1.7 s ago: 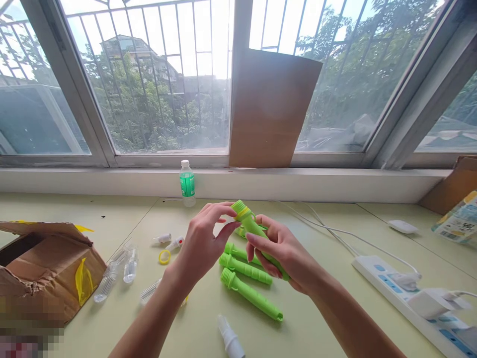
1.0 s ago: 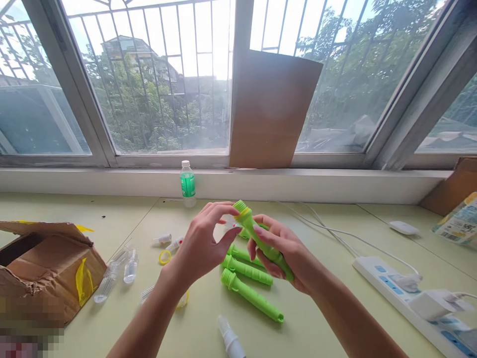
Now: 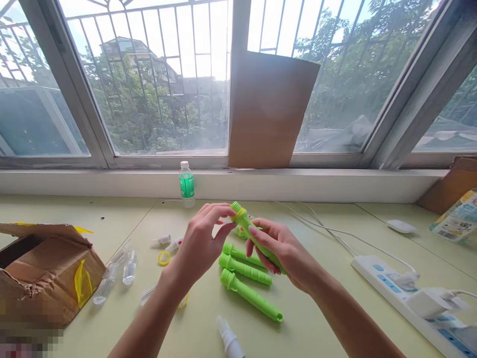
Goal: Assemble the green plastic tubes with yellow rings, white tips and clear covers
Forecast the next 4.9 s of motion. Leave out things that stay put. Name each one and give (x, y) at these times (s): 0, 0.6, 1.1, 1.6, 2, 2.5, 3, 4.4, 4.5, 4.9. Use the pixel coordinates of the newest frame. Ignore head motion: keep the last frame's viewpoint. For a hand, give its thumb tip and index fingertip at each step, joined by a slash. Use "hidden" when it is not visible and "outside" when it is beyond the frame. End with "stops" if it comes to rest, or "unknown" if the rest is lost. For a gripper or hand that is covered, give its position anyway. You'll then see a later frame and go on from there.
white plastic tip: (230, 339) (230, 339) (230, 339) (230, 339) (230, 339) (230, 339) (230, 339) (238, 350) (240, 340) (208, 214)
left hand: (233, 224)/(238, 217) (234, 223)/(238, 216) (235, 224)/(238, 218) (234, 224)/(238, 220) (235, 226)/(240, 218) (234, 225)/(240, 218) (236, 226)/(240, 222) (229, 350)/(236, 346) (228, 342)/(235, 338) (217, 222)/(213, 222)
right hand: (250, 227)/(246, 235) (252, 224)/(249, 247) (249, 229)/(245, 232) (250, 227)/(240, 230) (251, 227)/(245, 232) (253, 225)/(251, 248) (255, 223)/(247, 234) (252, 230)/(251, 231) (253, 231)/(250, 231) (254, 236)/(248, 226)

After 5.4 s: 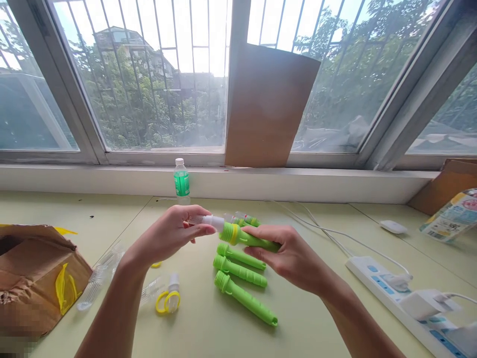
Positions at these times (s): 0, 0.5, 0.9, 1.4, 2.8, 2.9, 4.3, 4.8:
green plastic tube: (250, 239) (241, 245) (240, 236) (243, 249) (259, 240) (259, 241) (252, 250) (247, 246)
yellow ring: (235, 234) (226, 241) (227, 231) (233, 241) (256, 237) (256, 239) (237, 248) (232, 243)
white plastic tip: (208, 222) (201, 237) (206, 224) (213, 226) (238, 220) (237, 222) (220, 245) (216, 241)
clear plastic cover: (151, 291) (151, 291) (151, 291) (151, 291) (195, 209) (198, 209) (216, 244) (213, 241)
left hand: (214, 229)/(215, 227) (216, 245)/(216, 243) (218, 218)/(214, 224) (223, 241)/(222, 212) (203, 211)/(200, 207) (207, 208)/(204, 204) (222, 255)/(224, 237) (218, 254)/(217, 240)
right hand: (245, 250)/(236, 238) (242, 256)/(230, 239) (239, 248)/(231, 232) (233, 257)/(234, 258) (246, 250)/(261, 254) (247, 251)/(262, 255) (244, 260)/(246, 265) (250, 255)/(244, 255)

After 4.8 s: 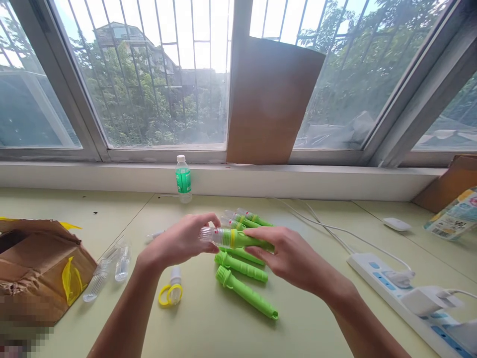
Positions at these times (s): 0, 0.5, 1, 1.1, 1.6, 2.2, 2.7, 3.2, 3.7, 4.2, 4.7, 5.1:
green plastic tube: (249, 241) (250, 239) (251, 240) (253, 240) (250, 237) (244, 232) (244, 246) (248, 258) (245, 250) (246, 247) (244, 245) (243, 257)
yellow ring: (233, 238) (234, 235) (235, 235) (236, 236) (234, 231) (226, 229) (223, 244) (229, 252) (228, 249) (228, 251) (229, 245) (226, 254)
white plastic tip: (218, 236) (220, 232) (221, 232) (222, 233) (222, 227) hidden hidden hidden hidden hidden hidden hidden
clear plastic cover: (215, 236) (216, 233) (218, 232) (219, 233) (221, 227) (217, 228) (216, 244) (219, 247) (223, 249) (221, 253) (223, 246) (223, 244)
left hand: (220, 249)/(219, 235) (224, 244)/(225, 233) (224, 245)/(217, 237) (223, 247)/(216, 236) (212, 224)/(213, 231) (211, 228)/(212, 232) (221, 258)/(212, 253) (220, 259)/(222, 258) (217, 260)/(217, 261) (229, 277)/(218, 272) (216, 253)/(218, 254) (211, 246)/(215, 252)
right hand: (251, 250)/(246, 250) (253, 248)/(251, 248) (255, 246)/(258, 254) (254, 249)/(255, 251) (253, 240)/(258, 258) (244, 238)/(238, 237) (252, 241)/(242, 241) (250, 258)/(257, 266) (249, 243)/(251, 251) (249, 236)/(256, 247) (252, 238)/(254, 247) (254, 266)/(253, 270)

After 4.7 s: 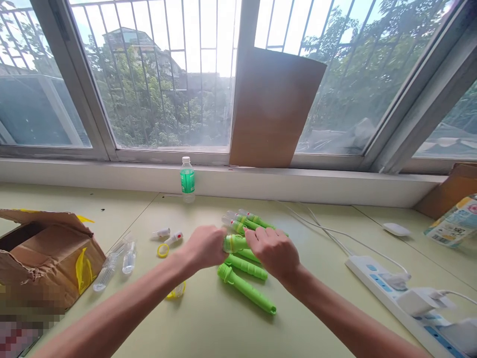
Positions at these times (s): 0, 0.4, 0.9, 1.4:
green plastic tube: (245, 243) (243, 256) (246, 238) (245, 242)
left hand: (218, 250)/(220, 251) (214, 244)/(217, 250) (230, 254)/(223, 242) (216, 236)/(219, 238)
right hand: (253, 237)/(255, 245) (254, 264)/(253, 267) (254, 232)/(256, 240) (256, 240)/(254, 246)

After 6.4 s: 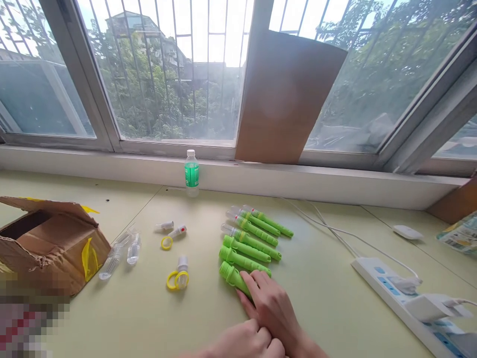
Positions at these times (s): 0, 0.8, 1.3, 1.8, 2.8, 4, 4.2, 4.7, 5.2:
yellow ring: (183, 279) (183, 279) (183, 279) (183, 279) (187, 275) (205, 282) (204, 281) (204, 273) (203, 282)

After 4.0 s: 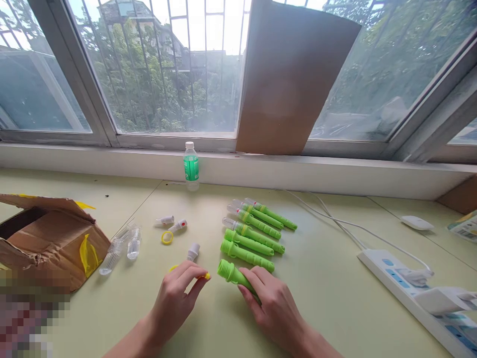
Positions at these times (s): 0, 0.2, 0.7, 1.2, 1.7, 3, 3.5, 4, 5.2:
green plastic tube: (247, 282) (247, 283) (247, 282) (247, 282) (247, 282) (242, 291) (242, 292) stops
yellow ring: (206, 276) (204, 276) (204, 268) (203, 277) (203, 279) (213, 275) (215, 280) stops
left hand: (203, 276)/(208, 279) (205, 277)/(207, 278) (202, 275)/(206, 259) (199, 275)/(208, 265) (205, 278)/(208, 279) (207, 285)/(218, 272) (215, 292)/(211, 287) (216, 295)/(210, 291) (213, 289)/(214, 289)
right hand: (245, 287)/(238, 274) (245, 287)/(238, 275) (243, 288)/(238, 275) (243, 288)/(238, 275) (244, 289)/(238, 275) (241, 297)/(232, 281) (240, 298)/(233, 283) (241, 304)/(232, 285) (240, 302)/(231, 287)

